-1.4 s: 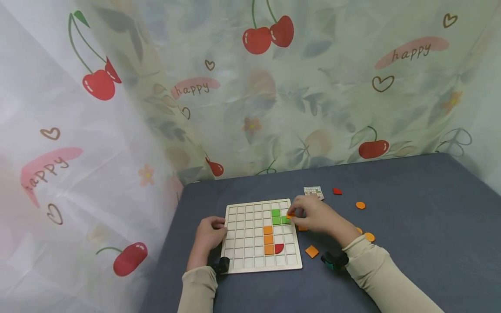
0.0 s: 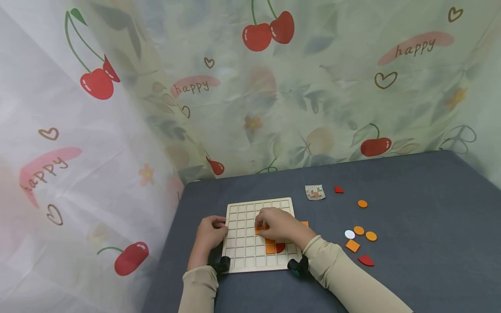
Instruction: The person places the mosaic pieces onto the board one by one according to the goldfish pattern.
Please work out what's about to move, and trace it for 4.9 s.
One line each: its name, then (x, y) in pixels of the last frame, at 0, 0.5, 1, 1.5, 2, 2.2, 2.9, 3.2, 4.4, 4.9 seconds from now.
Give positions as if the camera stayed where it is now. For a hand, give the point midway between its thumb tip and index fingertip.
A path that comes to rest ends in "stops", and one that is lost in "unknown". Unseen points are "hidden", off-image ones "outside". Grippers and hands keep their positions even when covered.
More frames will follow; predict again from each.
orange square tile: (353, 246) (353, 246) (353, 246) (352, 244) (353, 245) (350, 243) (270, 239) (261, 239) stops
right hand: (258, 228) (281, 224) (331, 227) (346, 243) (345, 244) (344, 242) (270, 238) (258, 238) (259, 236) (291, 214)

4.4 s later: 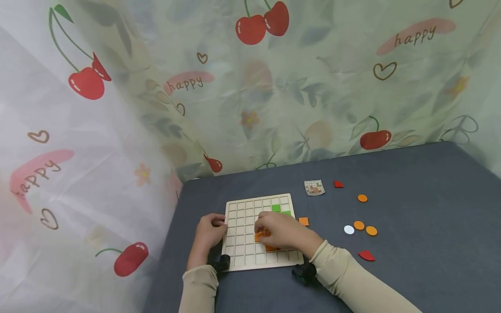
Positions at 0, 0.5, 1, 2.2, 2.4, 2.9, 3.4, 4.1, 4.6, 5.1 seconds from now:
orange square tile: (304, 222) (304, 222) (304, 222) (269, 227) (259, 241) (259, 247) stops
right hand: (258, 233) (290, 211) (299, 220) (268, 227) (258, 239) (258, 246) (259, 245) (258, 245) (270, 234) (320, 232)

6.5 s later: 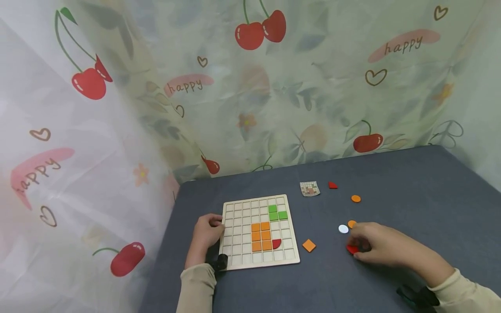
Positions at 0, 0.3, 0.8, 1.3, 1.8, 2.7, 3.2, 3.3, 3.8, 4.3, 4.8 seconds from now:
red quarter-circle tile: (353, 250) (332, 240) (292, 235) (257, 242) (246, 246) stops
right hand: (346, 249) (327, 240) (289, 236) (255, 241) (246, 245) (248, 245) (248, 240) (251, 236) (284, 218) (320, 219) (335, 228)

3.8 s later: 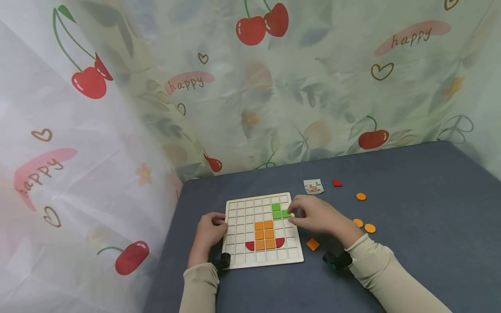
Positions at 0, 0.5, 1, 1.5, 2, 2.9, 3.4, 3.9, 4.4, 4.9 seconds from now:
white round eye tile: (348, 227) (348, 227) (348, 227) (336, 224) (309, 222) (250, 235) stops
right hand: (287, 216) (324, 217) (340, 227) (328, 222) (305, 222) (253, 235) (252, 235) (251, 235) (259, 229) (296, 224)

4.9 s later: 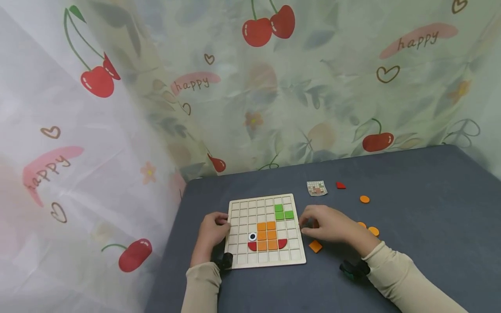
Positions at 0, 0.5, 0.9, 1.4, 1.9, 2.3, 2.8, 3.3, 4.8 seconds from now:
orange square tile: (315, 246) (317, 247) (315, 248) (312, 244) (286, 233) (269, 225) (252, 227) stops
right hand: (299, 226) (315, 245) (314, 247) (311, 243) (287, 234) (264, 225) (253, 227) (253, 227) (310, 222)

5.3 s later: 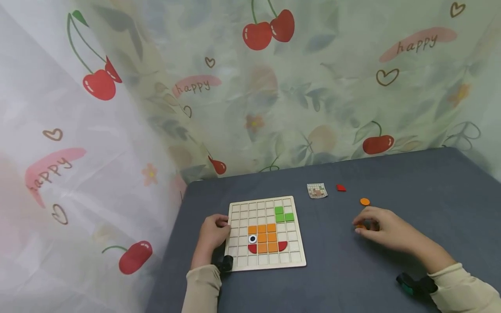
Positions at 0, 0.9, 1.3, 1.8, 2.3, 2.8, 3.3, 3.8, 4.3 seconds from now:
red quarter-circle tile: (341, 188) (341, 188) (341, 183) (340, 182) (337, 180) (304, 193) (264, 210) (253, 220) (252, 222)
right hand: (350, 226) (341, 194) (334, 184) (332, 186) (329, 187) (302, 195) (266, 211) (255, 219) (255, 220)

